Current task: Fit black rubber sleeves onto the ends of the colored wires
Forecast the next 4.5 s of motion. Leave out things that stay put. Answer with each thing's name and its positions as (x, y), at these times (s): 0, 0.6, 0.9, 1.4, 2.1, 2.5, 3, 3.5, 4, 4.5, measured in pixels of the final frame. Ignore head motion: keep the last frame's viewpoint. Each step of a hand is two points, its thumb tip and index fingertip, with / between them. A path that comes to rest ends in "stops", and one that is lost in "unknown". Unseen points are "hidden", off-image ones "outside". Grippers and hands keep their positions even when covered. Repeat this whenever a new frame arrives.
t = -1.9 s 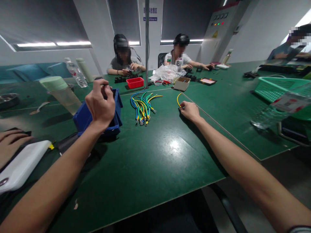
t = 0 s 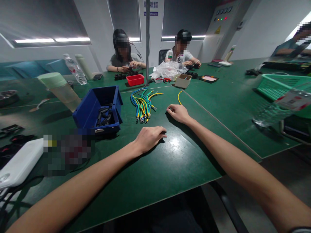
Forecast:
green and yellow wire with metal terminal: hidden hidden hidden hidden hidden hidden (152, 90) (157, 92) stops
right hand: (167, 110)/(167, 111) (161, 112)/(163, 112) (156, 112)/(157, 108) (152, 108)/(154, 107) (153, 106)/(156, 110) (155, 107)/(157, 109) (160, 104)/(158, 107) (162, 101)/(158, 104) stops

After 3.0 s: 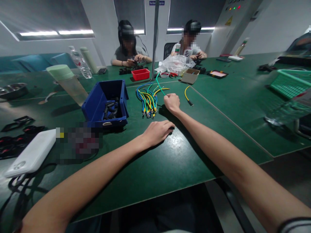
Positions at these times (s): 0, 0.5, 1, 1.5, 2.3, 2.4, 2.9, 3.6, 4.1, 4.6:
green and yellow wire with metal terminal: (159, 84) (165, 87) (165, 85) (167, 87) (169, 86) (171, 86) (169, 86) (170, 86) (171, 86) (172, 86)
right hand: (167, 99)/(164, 102) (169, 96)/(164, 100) (170, 96)/(165, 100) (170, 95)/(166, 99) (171, 95)/(168, 98) (171, 95)/(168, 98) (170, 95)/(167, 98) (170, 93)/(167, 96) (170, 93)/(168, 96) (172, 92)/(169, 96)

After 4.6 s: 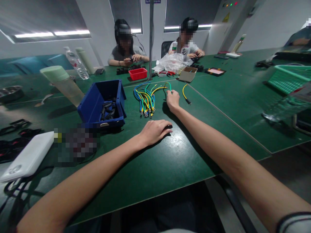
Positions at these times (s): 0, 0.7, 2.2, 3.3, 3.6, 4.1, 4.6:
black rubber sleeve: (169, 126) (169, 126) (166, 124) (159, 118) (159, 117) (157, 116) (154, 113)
green and yellow wire with metal terminal: (170, 85) (170, 85) (171, 83) (169, 81) (168, 85) (171, 89) (197, 99)
left hand: (172, 131)/(171, 127) (173, 131)/(171, 126) (171, 128)/(169, 124) (158, 120)/(161, 118) (159, 120)/(161, 118) (156, 119)/(157, 117) (156, 117)/(156, 113)
right hand: (169, 91)/(167, 95) (169, 91)/(167, 96) (173, 91)/(167, 92) (173, 91)/(167, 92) (171, 92)/(165, 95) (166, 106)/(167, 105) (171, 104)/(175, 103)

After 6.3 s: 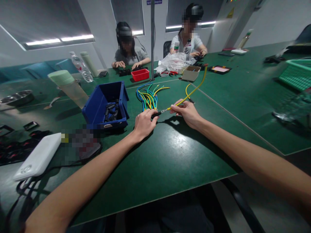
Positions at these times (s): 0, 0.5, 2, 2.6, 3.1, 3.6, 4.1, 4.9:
green and yellow wire with metal terminal: (192, 92) (192, 92) (192, 93) (192, 95) (192, 97) (190, 98) (190, 95) (190, 94)
right hand: (170, 106)/(173, 107) (170, 107)/(173, 108) (169, 109)/(172, 110) (167, 111)/(170, 112) (166, 114)/(168, 114) (168, 109)/(169, 111) (170, 105)/(173, 110) (172, 104)/(174, 109)

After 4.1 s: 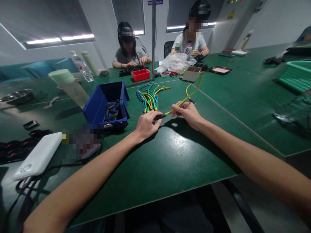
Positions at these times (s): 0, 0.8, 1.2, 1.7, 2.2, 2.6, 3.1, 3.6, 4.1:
black rubber sleeve: (160, 116) (163, 115) (164, 115) (164, 115) (164, 115) (164, 115) (164, 116) (165, 116) (167, 118)
green and yellow wire with metal terminal: (190, 95) (191, 95) (189, 96) (190, 96) (190, 96) (189, 95) (188, 95) (185, 97) (183, 100)
left hand: (162, 120)/(163, 116) (161, 120)/(164, 113) (162, 120)/(164, 113) (162, 120)/(165, 113) (162, 120)/(165, 113) (163, 121)/(165, 113) (165, 120)/(165, 115) (165, 119)/(167, 117) (165, 120)/(166, 122)

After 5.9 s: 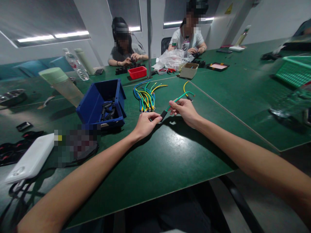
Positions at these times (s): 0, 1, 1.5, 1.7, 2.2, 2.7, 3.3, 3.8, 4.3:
green and yellow wire with metal terminal: (180, 97) (180, 97) (179, 98) (177, 98) (175, 100) (176, 101) (176, 101) (172, 97) (170, 92)
right hand: (168, 101)/(170, 107) (168, 102)/(169, 107) (167, 103)/(169, 107) (165, 109)/(167, 108) (162, 117)/(161, 115) (162, 117)/(164, 115) (161, 117)/(163, 115) (160, 115)/(161, 110) (162, 116)/(157, 108)

